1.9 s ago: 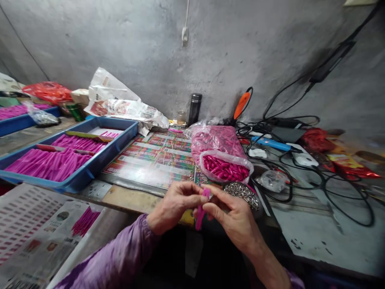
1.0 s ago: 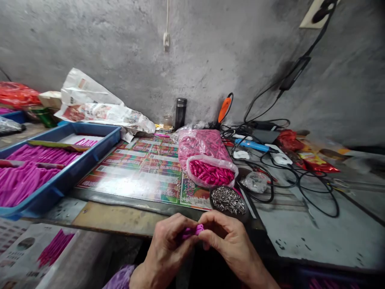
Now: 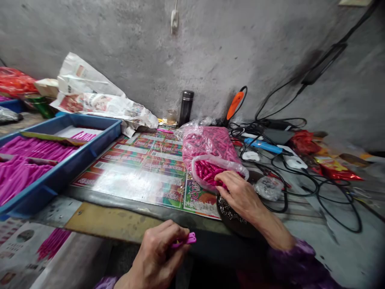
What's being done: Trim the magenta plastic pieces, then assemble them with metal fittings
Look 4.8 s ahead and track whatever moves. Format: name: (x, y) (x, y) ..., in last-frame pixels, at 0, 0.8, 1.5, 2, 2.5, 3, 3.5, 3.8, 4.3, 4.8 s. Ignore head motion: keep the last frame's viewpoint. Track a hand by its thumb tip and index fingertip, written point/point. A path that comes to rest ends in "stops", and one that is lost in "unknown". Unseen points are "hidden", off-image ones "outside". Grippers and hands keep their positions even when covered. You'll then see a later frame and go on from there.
magenta plastic sticks: (185, 240) outside outside outside outside outside outside hidden hidden hidden
glossy magenta plastic cap: hidden (234, 287) outside outside outside outside outside outside stops
left hand: (188, 242)/(189, 247) outside outside outside outside outside outside outside outside outside
right hand: (220, 185)/(214, 184) (230, 287)/(226, 282) outside outside outside outside outside outside outside outside

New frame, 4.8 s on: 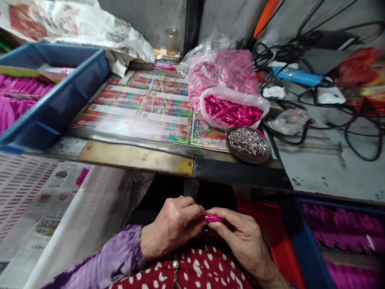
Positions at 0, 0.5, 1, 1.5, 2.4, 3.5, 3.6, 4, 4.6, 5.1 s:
glossy magenta plastic cap: (213, 218) (213, 212) (215, 191) (213, 184) (213, 196) hidden hidden (223, 198) (213, 185) (213, 187)
left hand: (206, 219)/(205, 218) (205, 213)/(205, 213) (203, 189)/(207, 191) (203, 182)/(206, 185) (200, 196)/(202, 199) (200, 194)/(203, 202) (200, 194)/(203, 203) (209, 198)/(211, 199) (202, 184)/(204, 187) (201, 186)/(202, 192)
right hand: (210, 220)/(206, 217) (211, 214)/(208, 211) (254, 169)/(252, 163) (249, 162)/(253, 152) (238, 180)/(236, 185) (217, 202)/(207, 197) (218, 199)/(207, 199) (210, 193)/(208, 201) (249, 160)/(252, 152) (253, 160)/(249, 164)

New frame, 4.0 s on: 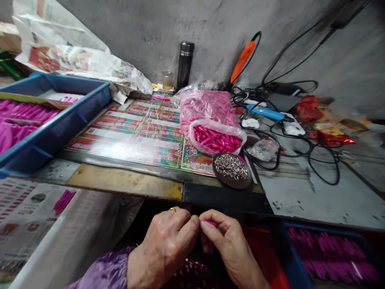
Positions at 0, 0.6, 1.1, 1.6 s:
glossy magenta plastic cap: (210, 224) (200, 211) (201, 213) (198, 221)
left hand: (197, 225)/(199, 226) (190, 210)/(193, 212) (190, 212)/(191, 218) (187, 224)/(191, 226)
right hand: (198, 220)/(196, 227) (232, 185)/(235, 176) (235, 185)/(233, 189) (206, 220)/(204, 229)

